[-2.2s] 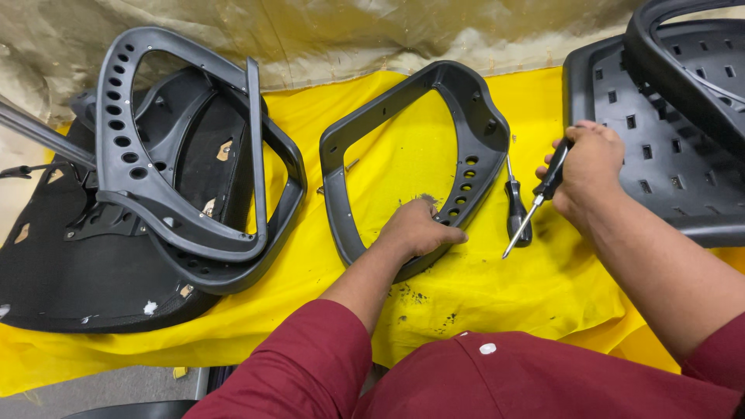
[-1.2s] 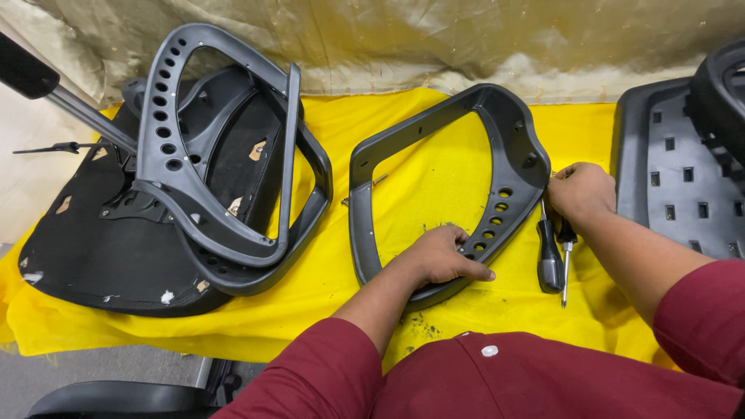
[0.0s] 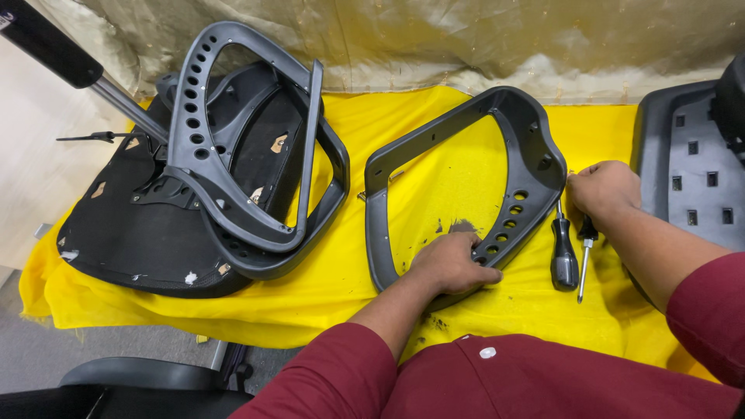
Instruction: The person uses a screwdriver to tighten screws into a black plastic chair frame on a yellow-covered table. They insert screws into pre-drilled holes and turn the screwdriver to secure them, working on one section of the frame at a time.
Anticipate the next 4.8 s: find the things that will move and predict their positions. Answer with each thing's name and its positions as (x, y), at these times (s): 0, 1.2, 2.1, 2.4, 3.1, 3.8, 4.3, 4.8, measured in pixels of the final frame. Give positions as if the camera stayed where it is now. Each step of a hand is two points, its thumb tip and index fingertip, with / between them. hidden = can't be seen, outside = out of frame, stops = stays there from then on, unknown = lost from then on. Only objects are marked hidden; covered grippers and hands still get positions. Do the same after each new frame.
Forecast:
black plastic armrest frame with holes: (530, 183) (479, 170) (455, 198) (455, 197) (455, 185) (467, 152) stops
black-handled Phillips screwdriver: (588, 240) (519, 241) (494, 261) (495, 262) (497, 241) (496, 234) (503, 238) (512, 249)
left hand: (497, 279)/(476, 245) (440, 273)/(421, 251) (374, 261)/(375, 250) (416, 228)/(392, 203) (426, 214)/(418, 206) (427, 211)/(420, 203) stops
right hand: (574, 180)/(580, 187) (514, 171)/(514, 174) (471, 190)/(473, 193) (469, 199)/(466, 195) (449, 192)/(448, 193) (436, 195)/(432, 191) (437, 193)/(429, 174) (434, 191)/(430, 180)

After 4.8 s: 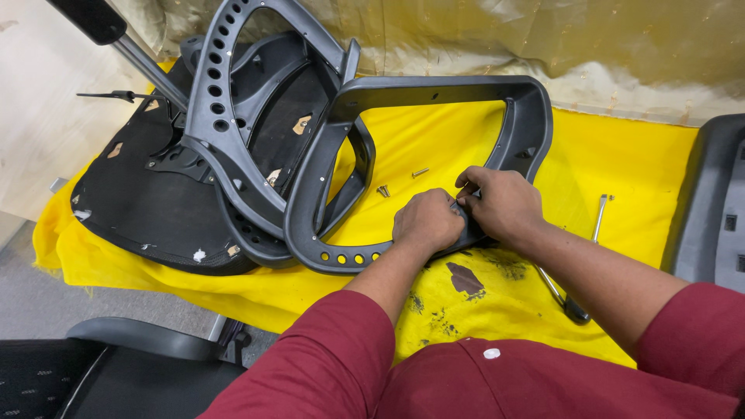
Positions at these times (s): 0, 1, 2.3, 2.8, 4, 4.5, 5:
black plastic armrest frame with holes: (506, 158) (505, 160) (506, 162) (483, 197) (490, 184) stops
black-handled Phillips screwdriver: (541, 270) (544, 276) (533, 266) (526, 248) (542, 188) (547, 164) (535, 164)
left hand: (456, 212)/(448, 205) (454, 213)/(447, 206) (455, 215)/(448, 205) (457, 207)/(446, 207) (459, 196)/(449, 201) stops
right hand: (465, 196)/(462, 184) (468, 199)/(462, 201) (464, 204)/(463, 197) (485, 177)/(485, 173) (520, 204)/(520, 163) (544, 165)/(562, 131) (546, 160)/(567, 127)

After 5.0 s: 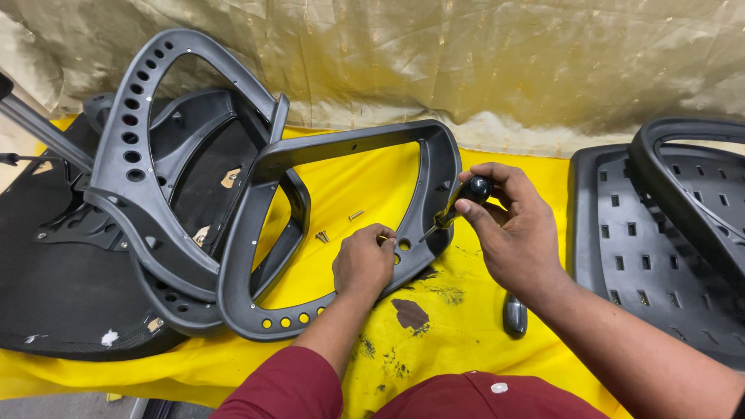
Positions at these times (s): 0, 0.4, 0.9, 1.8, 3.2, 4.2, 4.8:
black-handled Phillips screwdriver: (454, 208) (450, 210) (456, 208) (446, 216) (437, 220) (429, 223) (427, 224)
right hand: (463, 204)/(474, 174) (459, 204)/(470, 174) (477, 200)/(491, 170) (474, 206)/(489, 179) (472, 212)/(469, 192) (438, 221)/(458, 211) (425, 237)/(449, 214)

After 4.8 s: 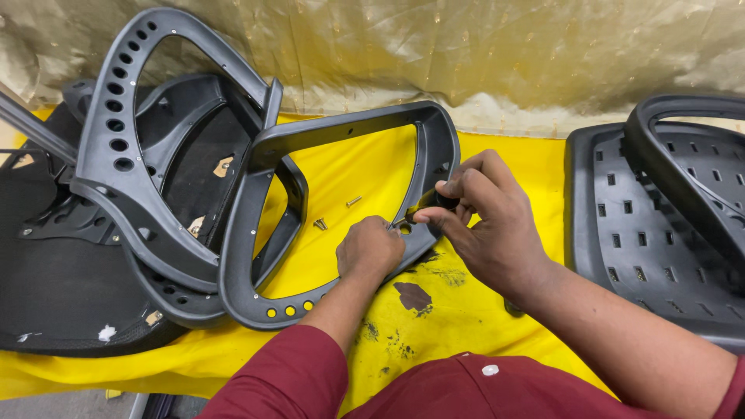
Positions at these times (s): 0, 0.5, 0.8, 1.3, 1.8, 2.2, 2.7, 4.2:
black-handled Phillips screwdriver: (425, 204) (420, 200) (415, 191) (431, 193) (422, 209) (434, 206) (435, 214) (433, 219)
right hand: (423, 216)/(447, 193) (426, 208)/(438, 186) (425, 196)/(433, 164) (422, 201)/(459, 182) (425, 216)/(418, 189) (431, 211)/(473, 203) (447, 234)/(458, 200) (446, 229)/(452, 212)

